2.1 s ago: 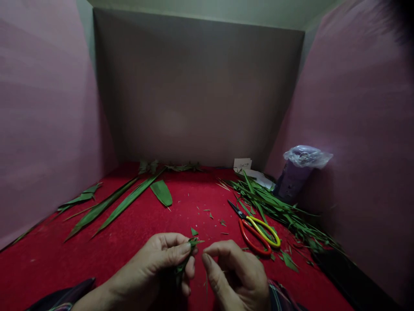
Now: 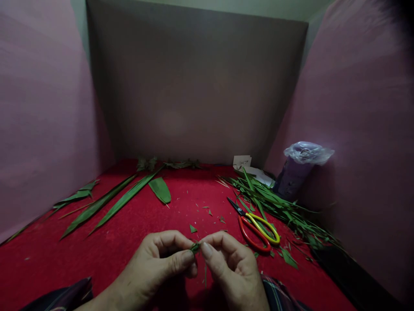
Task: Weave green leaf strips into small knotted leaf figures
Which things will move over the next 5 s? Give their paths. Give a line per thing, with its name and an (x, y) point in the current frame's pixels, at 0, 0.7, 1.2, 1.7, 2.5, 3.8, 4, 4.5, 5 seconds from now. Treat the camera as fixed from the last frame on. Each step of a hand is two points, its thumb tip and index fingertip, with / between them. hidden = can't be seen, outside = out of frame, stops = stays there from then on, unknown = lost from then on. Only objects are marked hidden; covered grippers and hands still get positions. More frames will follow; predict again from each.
right hand: (201, 243)/(199, 253) (201, 244)/(198, 255) (202, 247)/(198, 264) (201, 249)/(199, 263) (200, 249)/(198, 263) (200, 248)/(197, 263) (200, 248)/(197, 264) (201, 249)/(199, 265) (201, 249)/(198, 259)

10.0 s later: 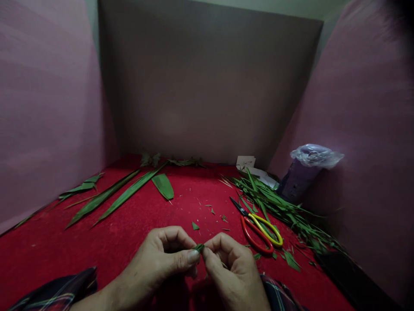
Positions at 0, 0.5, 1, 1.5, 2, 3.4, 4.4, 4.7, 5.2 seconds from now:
right hand: (203, 246)/(203, 262) (203, 247)/(202, 263) (203, 247)/(201, 264) (201, 247)/(200, 265) (202, 246)/(199, 261) (203, 241)/(202, 259) (201, 243)/(203, 251) (203, 242)/(206, 256) (204, 239)/(208, 256)

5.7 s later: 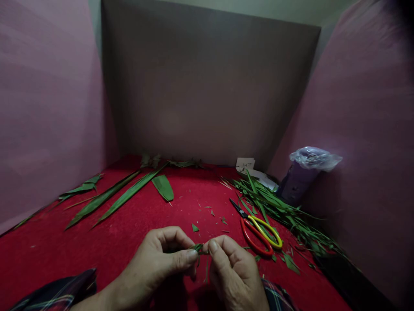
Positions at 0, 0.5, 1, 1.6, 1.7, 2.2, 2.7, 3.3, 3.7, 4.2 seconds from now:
right hand: (209, 239)/(205, 258) (220, 230)/(216, 239) (240, 276)/(211, 260) (217, 255)/(206, 257) (218, 255)/(206, 257) (217, 250)/(208, 254) (216, 252)/(207, 256) stops

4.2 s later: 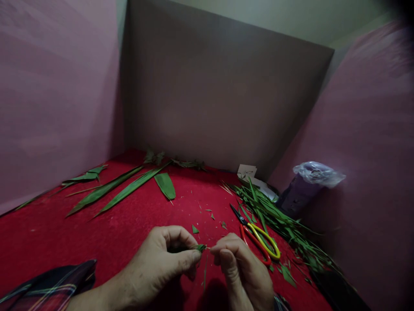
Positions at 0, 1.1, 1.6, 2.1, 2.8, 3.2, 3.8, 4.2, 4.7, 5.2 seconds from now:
right hand: (224, 253)/(212, 259) (222, 252)/(212, 259) (222, 254)/(212, 262) (221, 252)/(211, 261) (222, 252)/(212, 261) (221, 252)/(212, 261) (218, 252)/(211, 267) (220, 252)/(211, 266) (219, 252)/(209, 265) (215, 251)/(209, 267)

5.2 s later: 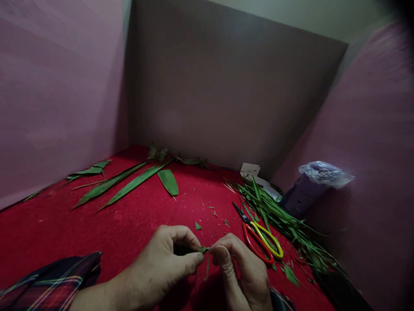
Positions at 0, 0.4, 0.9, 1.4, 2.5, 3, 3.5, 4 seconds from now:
small folded green leaf figure: (202, 251) (202, 249) (202, 247) (200, 243) (204, 239) (201, 240) stops
thin wooden toothpick: (211, 249) (220, 248) (213, 246) (212, 253) (215, 243) stops
left hand: (204, 256)/(199, 258) (204, 255)/(197, 257) (196, 251)/(201, 259) (196, 248)/(198, 256) (205, 240)/(197, 248) (197, 244)/(197, 247) (195, 245)/(197, 255) (199, 245)/(197, 254)
right hand: (219, 248)/(212, 263) (217, 248)/(210, 253) (224, 258)/(214, 251) (221, 258)/(214, 260) (222, 248)/(217, 262) (222, 252)/(214, 261) stops

